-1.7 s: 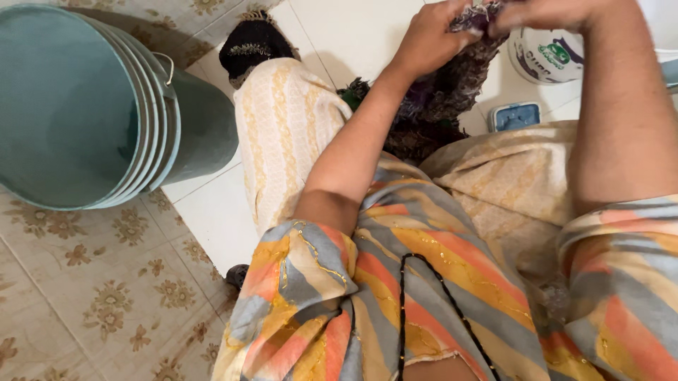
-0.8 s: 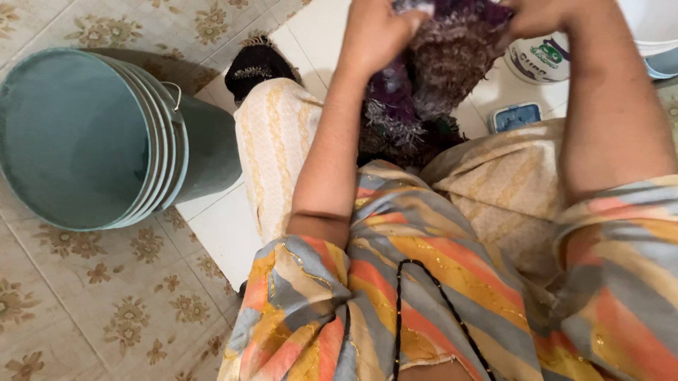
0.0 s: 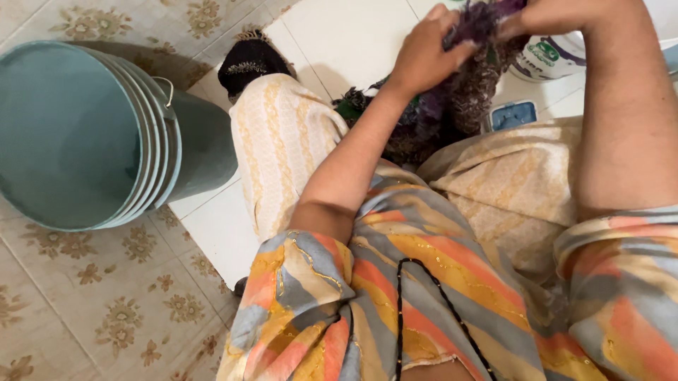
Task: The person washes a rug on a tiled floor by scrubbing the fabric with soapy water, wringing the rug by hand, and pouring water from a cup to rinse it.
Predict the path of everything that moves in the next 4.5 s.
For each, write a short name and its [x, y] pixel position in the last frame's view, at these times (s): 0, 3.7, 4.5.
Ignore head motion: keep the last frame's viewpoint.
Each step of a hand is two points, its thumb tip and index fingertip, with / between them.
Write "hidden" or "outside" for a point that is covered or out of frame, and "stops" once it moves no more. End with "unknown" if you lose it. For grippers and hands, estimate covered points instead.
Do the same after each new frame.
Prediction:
shaggy purple-brown rug with green backing: [466, 61] [427, 14] [442, 31]
left hand: [473, 48]/[461, 23] [420, 28]/outside [402, 3]/outside
right hand: [496, 37]/[503, 25] [477, 13]/outside [481, 45]/[488, 8]

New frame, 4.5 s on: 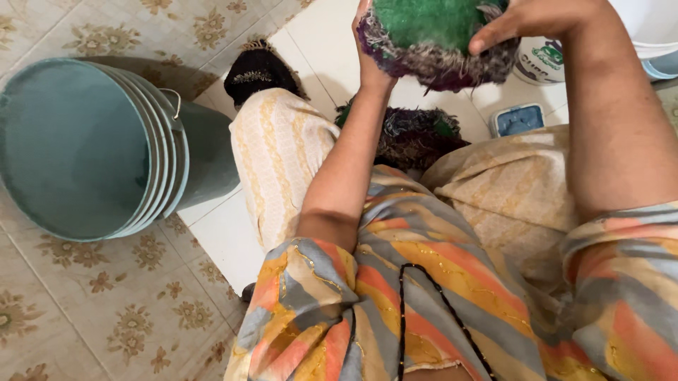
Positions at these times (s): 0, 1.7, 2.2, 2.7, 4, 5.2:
shaggy purple-brown rug with green backing: [436, 37] [405, 17] [397, 31] [420, 41] [484, 16] hidden
green plastic mug: hidden hidden hidden hidden outside [390, 15]
left hand: [395, 12]/outside [345, 17]/outside [360, 27]/[387, 5] [390, 44]/[407, 38] outside unknown
right hand: [475, 49]/[481, 12] [436, 13]/outside outside [473, 13]/[447, 10] [517, 13]/[508, 8] unknown

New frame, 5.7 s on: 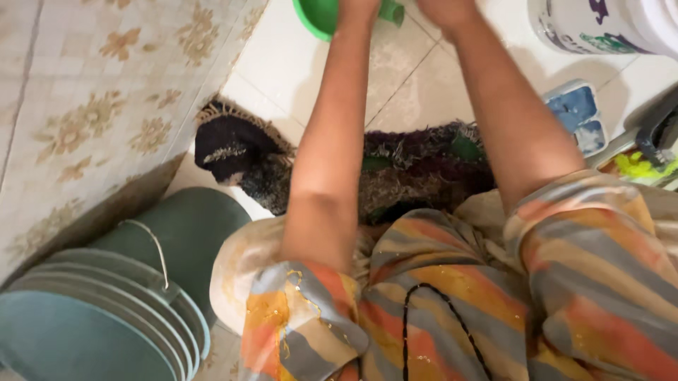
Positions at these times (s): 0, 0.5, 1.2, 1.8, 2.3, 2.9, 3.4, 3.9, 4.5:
black oval fringed rug: [244, 153] [244, 153] [244, 153] [222, 153] [262, 168] [337, 130] [350, 118] [372, 112] [375, 107]
green plastic mug: [323, 15] [371, 48] [476, 70] [508, 171] stops

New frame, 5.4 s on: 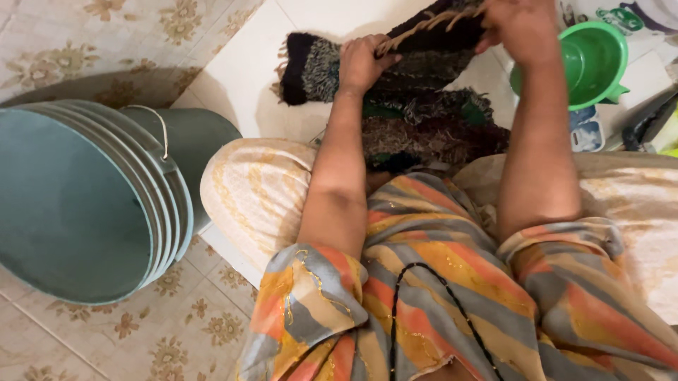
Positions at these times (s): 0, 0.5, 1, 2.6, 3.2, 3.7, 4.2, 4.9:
black oval fringed rug: [408, 55] [443, 35] [457, 39] [401, 12] [415, 28] [430, 34] [400, 44] [415, 28]
blue soap bar: [581, 119] [581, 119] [581, 119] [581, 119] [581, 119] [581, 119] [581, 119] [593, 110]
left hand: [397, 56]/[389, 42] outside [397, 39]/[395, 14] [368, 59]/[363, 49] [394, 47]/[386, 66] [400, 74]/[389, 78] [446, 74]/[434, 70] [483, 95]/[474, 86]
right hand: [492, 2]/[489, 9] outside/[595, 3] [629, 9]/[613, 28] unknown

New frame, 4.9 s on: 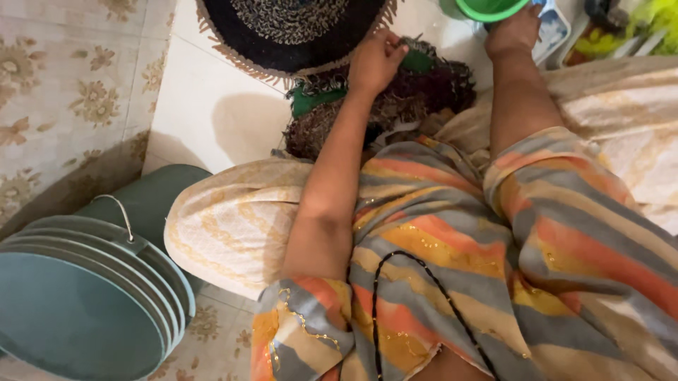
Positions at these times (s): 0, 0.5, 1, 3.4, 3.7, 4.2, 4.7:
shaggy maroon, brown and green rug: [387, 101] [387, 101] [387, 101] [387, 101] [360, 91] [365, 108] [366, 112]
black oval fringed rug: [291, 21] [302, 20] [302, 20] [317, 30] [316, 38] stops
blue soap bar: [537, 8] [429, 10] [335, 12] stops
left hand: [405, 49]/[394, 44] [371, 31]/[365, 33] [332, 34]/[343, 38] [281, 49]/[276, 26] [334, 99]/[304, 66] [329, 144]/[328, 132] [334, 135]/[323, 130]
right hand: [498, 25]/[509, 5] [440, 45]/[452, 28] outside [367, 38]/[364, 11] [393, 102]/[378, 68] [430, 109]/[412, 96] [402, 141]/[408, 136]

